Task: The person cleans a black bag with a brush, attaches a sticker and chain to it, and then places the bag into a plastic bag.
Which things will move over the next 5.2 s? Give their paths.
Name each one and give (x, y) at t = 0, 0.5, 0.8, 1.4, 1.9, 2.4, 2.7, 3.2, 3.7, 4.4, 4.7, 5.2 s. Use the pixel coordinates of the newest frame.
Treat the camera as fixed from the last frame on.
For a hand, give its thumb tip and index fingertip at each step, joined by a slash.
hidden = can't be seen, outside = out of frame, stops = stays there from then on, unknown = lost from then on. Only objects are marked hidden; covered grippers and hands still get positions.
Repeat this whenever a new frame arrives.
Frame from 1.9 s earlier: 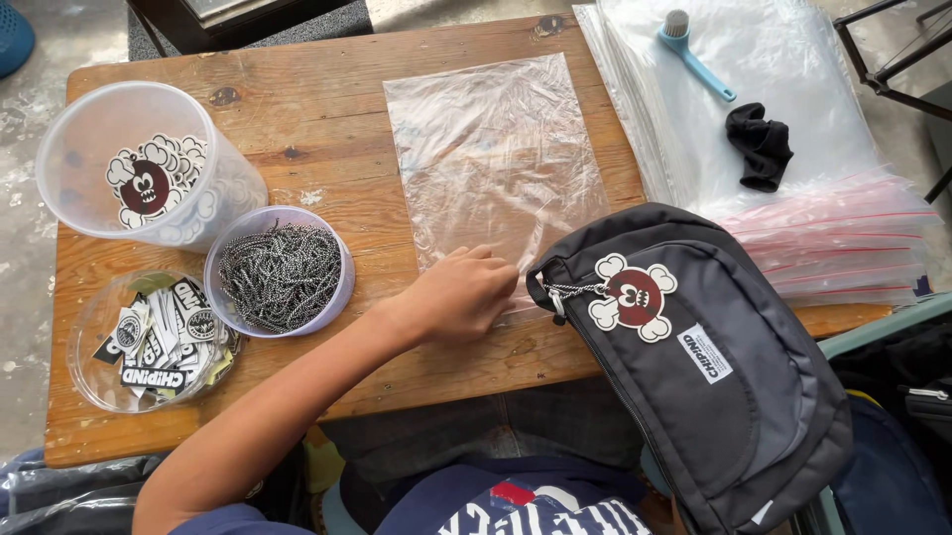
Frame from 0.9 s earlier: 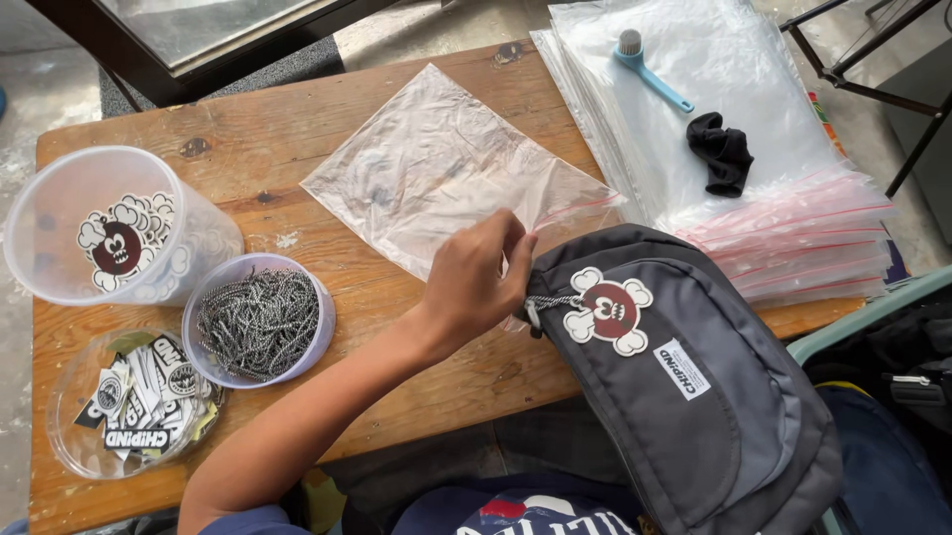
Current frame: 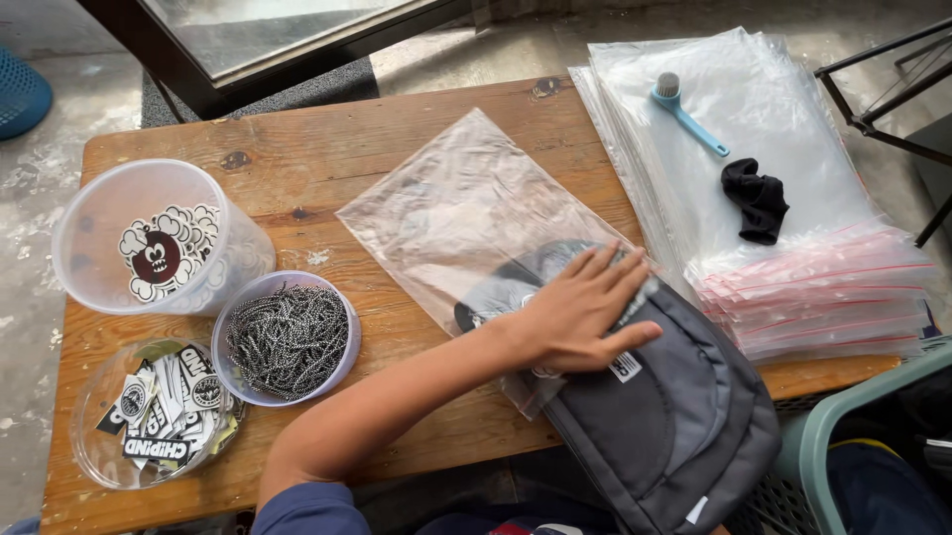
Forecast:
black pouch bag with skull tag: (632, 379) (567, 304) (536, 283) (555, 262) (526, 236) stops
clear plastic zip bag: (491, 256) (530, 269) (524, 265) (547, 259) (535, 250) (524, 249) stops
small white sticker with round logo: (207, 392) (207, 392) (207, 392) (207, 392) (207, 392) (207, 392) (207, 392) hidden hidden hidden (106, 459) (486, 337)
left hand: (662, 336)/(647, 268) (674, 435)/(689, 313) (618, 404)/(665, 337) (524, 389)/(531, 299) (476, 376)/(516, 306) (556, 386)/(543, 309) (550, 405)/(543, 317) (277, 467)/(301, 424) (36, 476)/(70, 453) (54, 454)/(77, 436) (123, 436)/(79, 410) (483, 305)/(486, 282)
right hand: (807, 361)/(769, 331) (723, 334)/(684, 304) (677, 306)/(626, 271) (664, 295)/(609, 254) (623, 328)/(584, 304) (550, 331)/(581, 272) (544, 343)/(574, 277) (409, 344)/(402, 276) (226, 401)/(202, 394) (233, 401)/(193, 383) (139, 410)/(128, 393) (515, 320)/(506, 316)

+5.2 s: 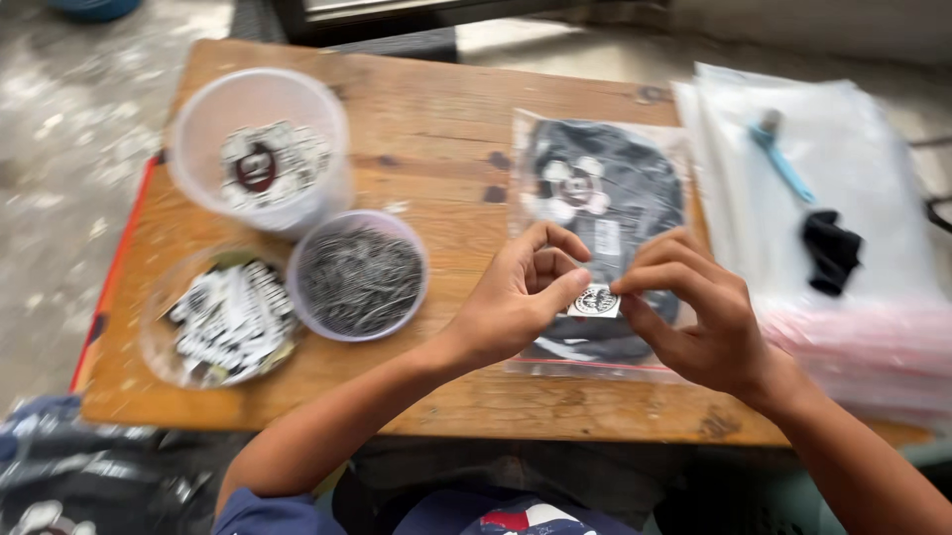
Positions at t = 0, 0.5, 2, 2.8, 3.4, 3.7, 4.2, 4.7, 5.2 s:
clear plastic zip bag: (605, 245) (600, 245) (586, 221) (582, 212) (601, 222) (599, 220) (591, 220) stops
small white sticker with round logo: (597, 300) (649, 338) (581, 218) stops
left hand: (579, 275)/(584, 254) (567, 377)/(607, 322) (552, 333)/(567, 310) (571, 320)/(576, 306) (599, 324)/(595, 307) (567, 326)/(571, 297) (589, 336)/(601, 310) (610, 331)/(627, 309) (601, 335)/(617, 313)
right hand: (615, 294)/(611, 287) (690, 380)/(678, 333) (675, 361)/(673, 347) (706, 329)/(698, 326) (700, 339)/(705, 345) (709, 339)/(710, 350) (707, 334)/(713, 348) (697, 336)/(704, 347) (686, 333)/(690, 342)

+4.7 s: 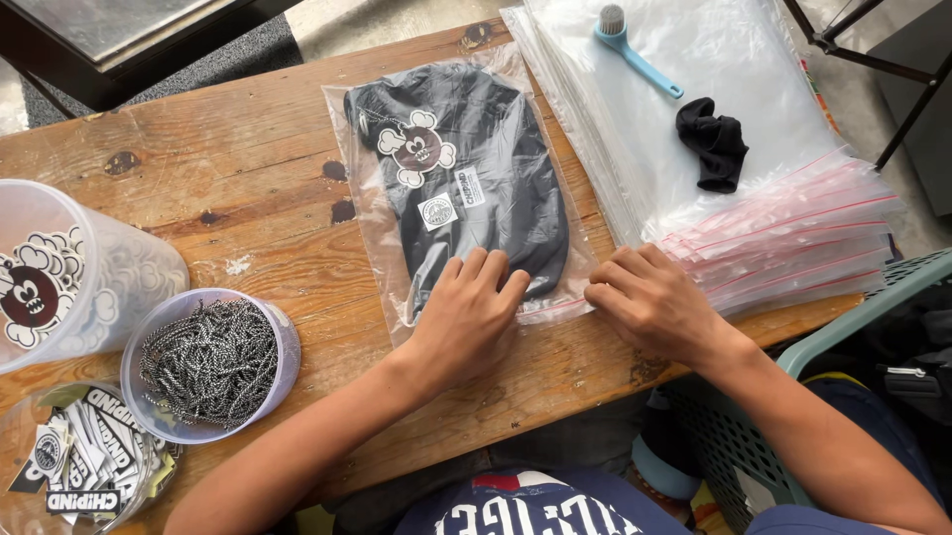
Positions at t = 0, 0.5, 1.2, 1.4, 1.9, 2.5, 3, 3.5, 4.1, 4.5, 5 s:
left hand: (507, 315)/(509, 292) (499, 323)/(501, 299) (492, 321)/(500, 299) (491, 322)/(500, 298) (490, 325)/(491, 300) (490, 328)/(493, 299) (488, 326)/(487, 301) (479, 327)/(487, 297) stops
right hand: (590, 293)/(599, 301) (576, 295)/(582, 302) (572, 294)/(574, 302) (563, 300)/(570, 305) (549, 303)/(563, 310) (538, 304)/(551, 308) (531, 308)/(540, 311) (528, 305)/(536, 311) (519, 311)/(521, 311) stops

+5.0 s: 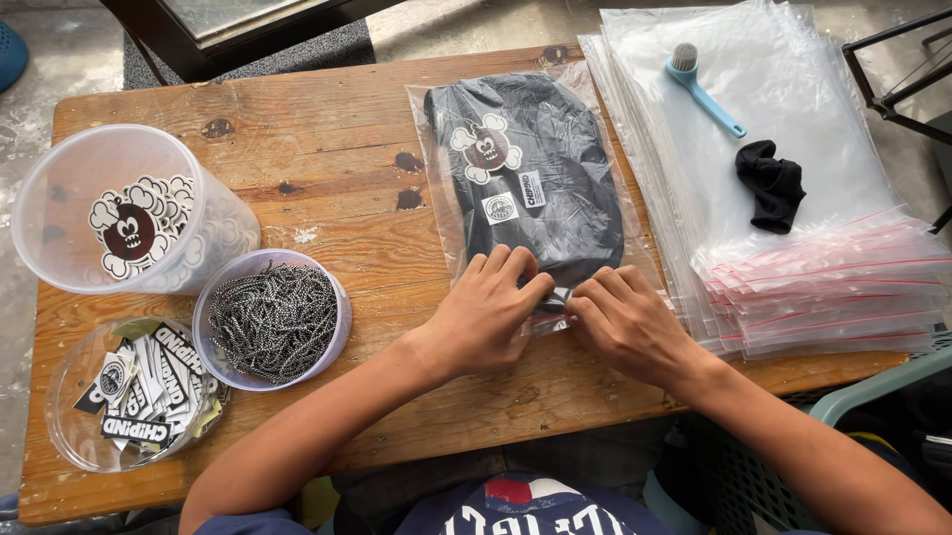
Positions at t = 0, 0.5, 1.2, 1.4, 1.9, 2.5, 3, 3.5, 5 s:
left hand: (517, 327)/(537, 295) (515, 329)/(536, 298) (506, 329)/(517, 294) (505, 329)/(518, 296) (499, 329)/(516, 292) (485, 332)/(510, 283) (474, 342)/(502, 282) (473, 341)/(499, 286) (464, 299)/(494, 288)
right hand: (570, 307)/(575, 312) (567, 310)/(567, 315) (556, 303)/(564, 313) (545, 308)/(555, 316) (540, 308)/(546, 317) (526, 311)/(531, 318) (512, 317)/(522, 323) (503, 320)/(511, 324) (490, 317)/(494, 321)

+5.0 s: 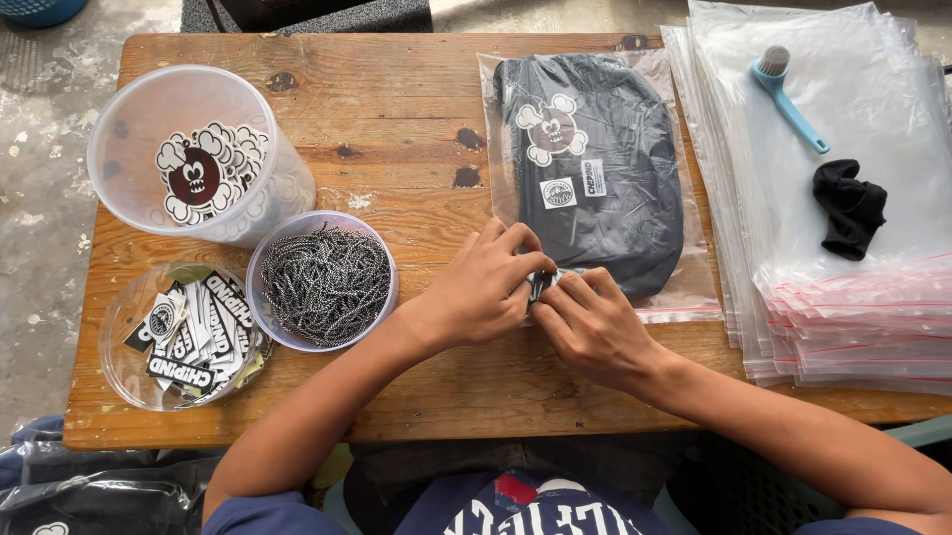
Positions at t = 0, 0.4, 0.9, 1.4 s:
black pouch bag with skull tag: (589, 175) (589, 175) (589, 175) (579, 202)
clear plastic zip bag: (592, 184) (592, 185) (589, 187) (576, 217)
left hand: (517, 286)/(547, 279) (515, 284)/(543, 276) (587, 332)/(601, 287) (579, 320)/(547, 307)
right hand: (543, 308)/(544, 312) (537, 309)/(539, 312) (591, 165)/(613, 151) (603, 98)/(636, 87)

